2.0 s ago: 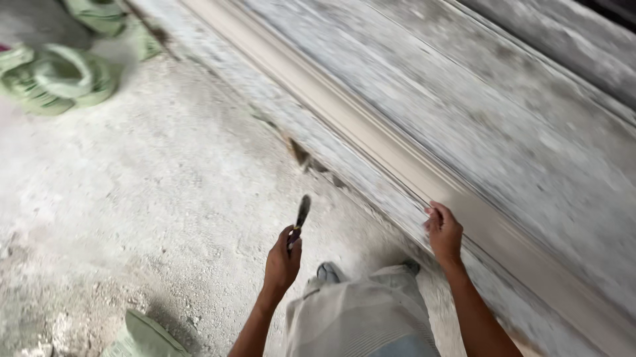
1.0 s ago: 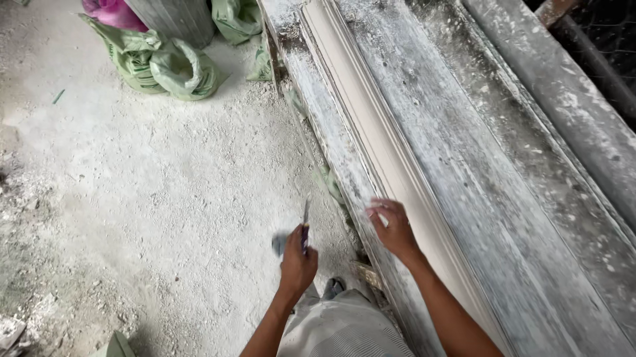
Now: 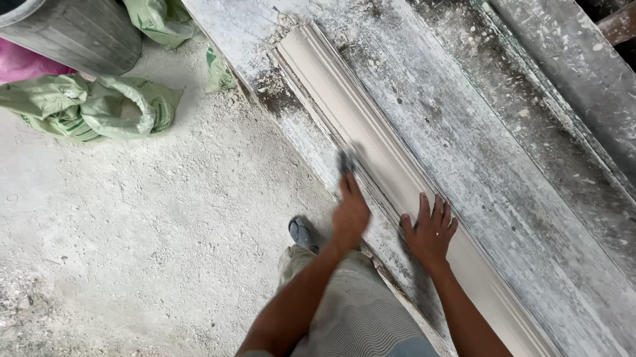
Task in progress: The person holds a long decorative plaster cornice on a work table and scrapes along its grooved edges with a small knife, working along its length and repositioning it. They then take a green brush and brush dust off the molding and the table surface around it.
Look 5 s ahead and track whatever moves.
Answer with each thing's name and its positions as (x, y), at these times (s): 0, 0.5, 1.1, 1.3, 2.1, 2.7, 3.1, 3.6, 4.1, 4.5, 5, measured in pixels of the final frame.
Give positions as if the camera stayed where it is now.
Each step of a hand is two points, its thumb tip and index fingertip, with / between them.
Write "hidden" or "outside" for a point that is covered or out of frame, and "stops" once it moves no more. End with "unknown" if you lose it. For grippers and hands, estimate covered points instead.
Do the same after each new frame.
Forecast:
small putty knife with purple handle: (347, 171) (292, 97) (282, 88) (272, 57) (325, 162) (332, 164) (408, 273) (443, 317) (441, 309) outside outside
left hand: (353, 192)/(338, 162) (298, 123)/(291, 112) (282, 98)/(274, 79) (285, 80)/(281, 69) (308, 163)/(318, 163) (311, 167)/(322, 168) (392, 271)/(401, 273) (431, 319)/(429, 316) (424, 311)/(434, 309) outside outside
right hand: (404, 217)/(424, 195) (403, 219)/(422, 199) (403, 220)/(421, 200) (403, 216)/(421, 196) (423, 313)/(444, 311) (396, 310)/(408, 309) (394, 318)/(391, 322) (375, 351)/(380, 348) outside outside outside

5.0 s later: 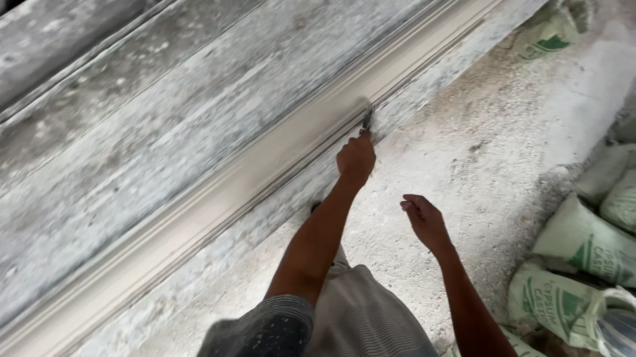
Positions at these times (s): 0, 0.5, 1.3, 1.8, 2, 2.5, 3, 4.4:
small putty knife with purple handle: (365, 128) (361, 137) (412, 92) (441, 78) (436, 84) (431, 86) (449, 59) outside
left hand: (368, 143)/(366, 137) (361, 160)/(360, 147) (417, 108)/(411, 106) (438, 97)/(436, 90) (440, 103)/(439, 94) (439, 98)/(438, 90) (449, 78)/(447, 71) (540, 17)/(535, 5)
right hand: (410, 207)/(408, 200) (459, 217)/(456, 213) (498, 108)/(491, 105) (510, 105)/(502, 103) (503, 94)/(495, 93) (497, 75)/(489, 76) (522, 40)/(512, 42) (565, 41)/(552, 43)

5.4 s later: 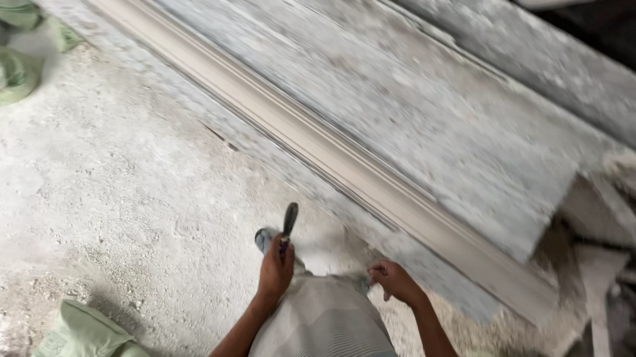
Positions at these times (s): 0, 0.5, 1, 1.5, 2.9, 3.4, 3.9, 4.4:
small putty knife with purple handle: (287, 230) (167, 186) (122, 145) (77, 9) outside outside outside outside
left hand: (291, 247)/(284, 236) (165, 191)/(171, 201) (117, 141)/(129, 156) (30, 5)/outside outside outside outside outside
right hand: (374, 271)/(373, 274) (239, 191)/(243, 194) (125, 164)/(126, 140) (81, 21)/(84, 10) outside outside outside outside

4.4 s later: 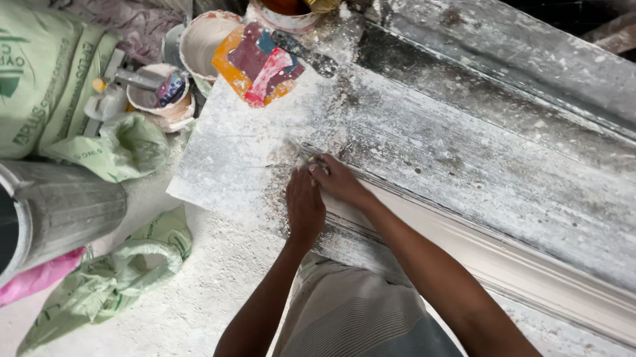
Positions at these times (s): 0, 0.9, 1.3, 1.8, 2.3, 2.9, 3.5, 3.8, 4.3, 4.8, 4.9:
small putty knife with purple handle: (310, 159) (431, 210) (331, 179) (421, 226) (475, 248) (516, 255) (500, 241) (528, 265) (537, 271) (485, 252) (531, 274)
left hand: (314, 183)/(310, 169) (417, 211)/(431, 207) (304, 175)/(330, 173) (392, 221)/(409, 219) (454, 249)/(449, 249) (497, 261)/(496, 256) (495, 246)/(486, 238) (501, 268)/(520, 262) (523, 271)/(527, 272) (468, 250)/(485, 249) (518, 277)/(517, 273)
right hand: (311, 166)/(312, 168) (487, 273)/(542, 278) (483, 280)/(539, 291) (482, 281)/(537, 292) (480, 282)/(534, 294) (476, 281)/(533, 294) (454, 268)/(508, 274) (542, 311)/(549, 301) (556, 310)/(606, 319) (561, 317)/(613, 333) (561, 316)/(612, 334)

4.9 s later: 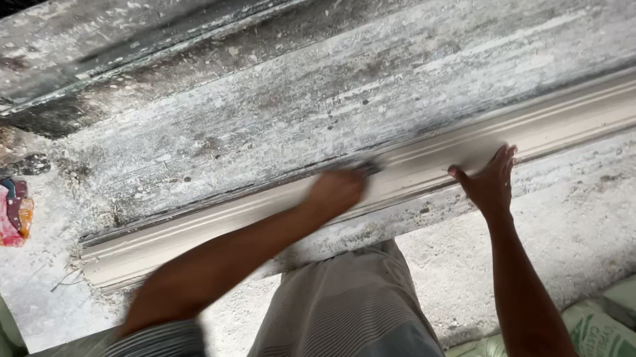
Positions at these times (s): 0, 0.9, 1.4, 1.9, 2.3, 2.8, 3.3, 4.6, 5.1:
small putty knife with purple handle: (366, 170) (455, 127) (344, 171) (453, 121) (428, 126) (419, 129) (528, 91) (503, 116) outside
left hand: (355, 183)/(354, 179) (447, 138)/(445, 129) (321, 187)/(341, 168) (443, 136)/(445, 123) (428, 133)/(411, 134) (415, 140)/(400, 130) (502, 107)/(496, 104) (481, 126)/(503, 111) (633, 75)/(628, 71)
right hand: (447, 170)/(510, 145) (448, 167)/(510, 141) (437, 170)/(490, 151) (524, 156)/(524, 156) (543, 130)/(596, 100) (558, 129)/(610, 98) (544, 130)/(596, 102) outside outside

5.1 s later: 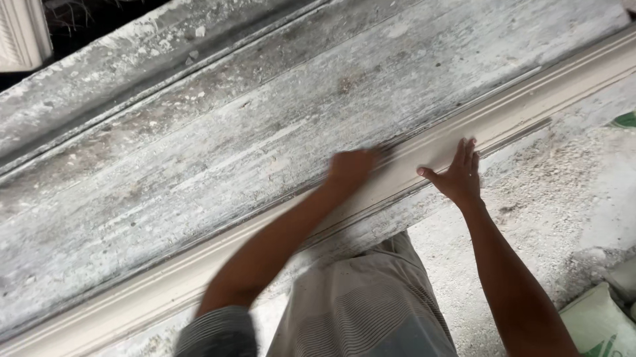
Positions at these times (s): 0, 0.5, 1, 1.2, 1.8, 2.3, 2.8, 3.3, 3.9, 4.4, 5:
small putty knife with purple handle: (381, 150) (366, 149) (363, 158) (373, 165) (381, 162) (507, 103) (482, 109) (471, 114) (518, 91) (393, 143) (416, 126)
left hand: (375, 161)/(378, 156) (363, 158)/(350, 162) (350, 175)/(353, 160) (361, 174)/(377, 160) (361, 176)/(375, 160) (495, 115)/(492, 112) (471, 121)/(473, 113) (459, 125)/(471, 110) (497, 108)/(507, 89) (399, 149)/(385, 145) (426, 127)/(410, 130)
right hand: (417, 171)/(464, 136) (408, 178)/(449, 148) (507, 128)/(549, 99) (501, 127)/(547, 98) (510, 127)/(555, 96) (515, 120)/(561, 85) (511, 119)/(558, 89) (539, 116)/(570, 88) (541, 111)/(586, 75) (538, 114)/(585, 77) (548, 110)/(586, 75)

